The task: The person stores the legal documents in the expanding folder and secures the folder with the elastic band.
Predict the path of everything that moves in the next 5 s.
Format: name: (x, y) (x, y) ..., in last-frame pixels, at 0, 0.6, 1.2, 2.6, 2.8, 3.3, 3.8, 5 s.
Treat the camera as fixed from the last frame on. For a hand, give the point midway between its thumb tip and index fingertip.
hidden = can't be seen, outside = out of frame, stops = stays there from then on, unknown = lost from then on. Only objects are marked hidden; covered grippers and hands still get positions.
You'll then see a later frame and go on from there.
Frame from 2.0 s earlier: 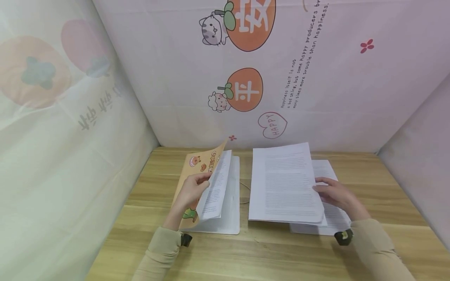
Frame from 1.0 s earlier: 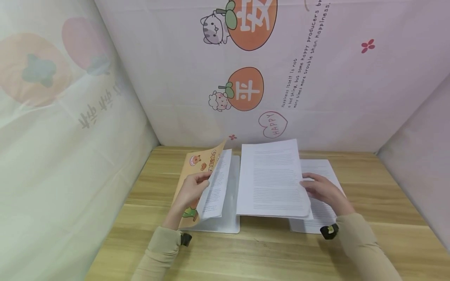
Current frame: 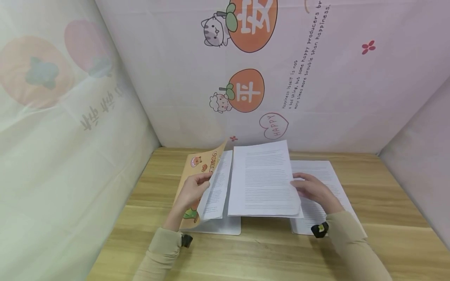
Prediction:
sheaf of printed white documents: (263, 180) (262, 181) (257, 181) (246, 183) (244, 182) (241, 182) stops
right hand: (295, 180) (295, 181) (291, 181) (276, 181) (275, 181) (270, 180) (265, 180) (260, 182)

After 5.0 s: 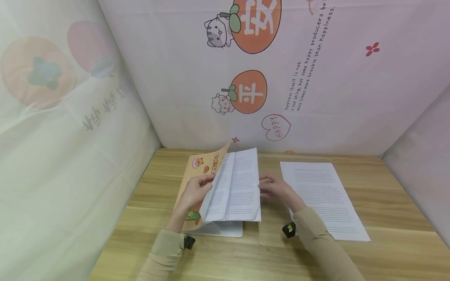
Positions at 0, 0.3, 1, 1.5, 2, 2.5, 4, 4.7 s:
sheaf of printed white documents: (240, 186) (239, 185) (236, 186) (236, 189) (234, 188) (232, 188) (232, 191) hidden
right hand: (262, 183) (259, 182) (251, 182) (251, 186) (246, 185) (242, 187) (244, 190) (267, 190)

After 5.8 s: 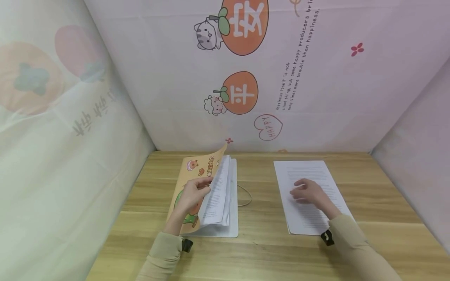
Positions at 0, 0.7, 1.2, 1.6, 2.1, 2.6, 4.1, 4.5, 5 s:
sheaf of printed white documents: (314, 196) (314, 196) (314, 196) (314, 196) (313, 196) (313, 196) hidden (310, 194) (304, 191)
right hand: (298, 190) (319, 191) (330, 194) (335, 196) stops

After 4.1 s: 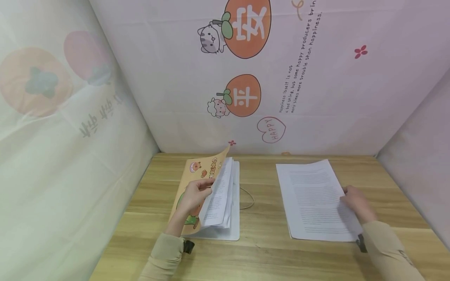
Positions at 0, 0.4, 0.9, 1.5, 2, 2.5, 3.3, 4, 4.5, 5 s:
sheaf of printed white documents: hidden (313, 197) (307, 194) (299, 191) (287, 192) (275, 191) (265, 192) (259, 191) (252, 190) (248, 191)

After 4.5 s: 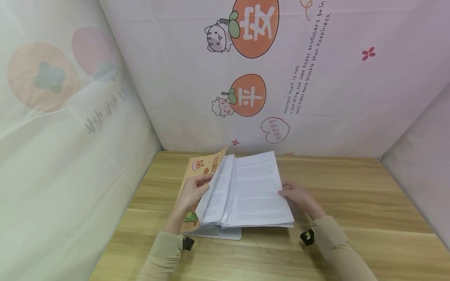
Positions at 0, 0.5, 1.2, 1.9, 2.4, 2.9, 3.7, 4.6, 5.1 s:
sheaf of printed white documents: (255, 190) (251, 191) (249, 189) (248, 194) (245, 191) (243, 190) (241, 192) (237, 195) (236, 195)
right hand: (283, 191) (277, 191) (278, 189) (274, 190) (270, 189) (265, 187) (261, 189) (252, 193) (248, 195)

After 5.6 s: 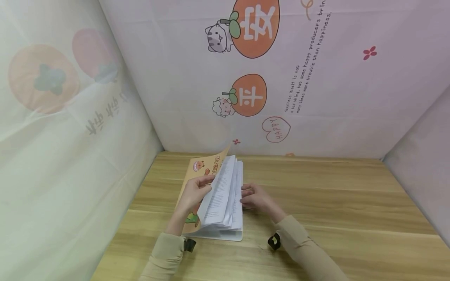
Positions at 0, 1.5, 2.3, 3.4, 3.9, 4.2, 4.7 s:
left hand: (217, 182) (218, 183) (224, 188) (240, 204) (241, 213) stops
right hand: (245, 195) (239, 198) (249, 201) (262, 195) (258, 195) (257, 196) (249, 193)

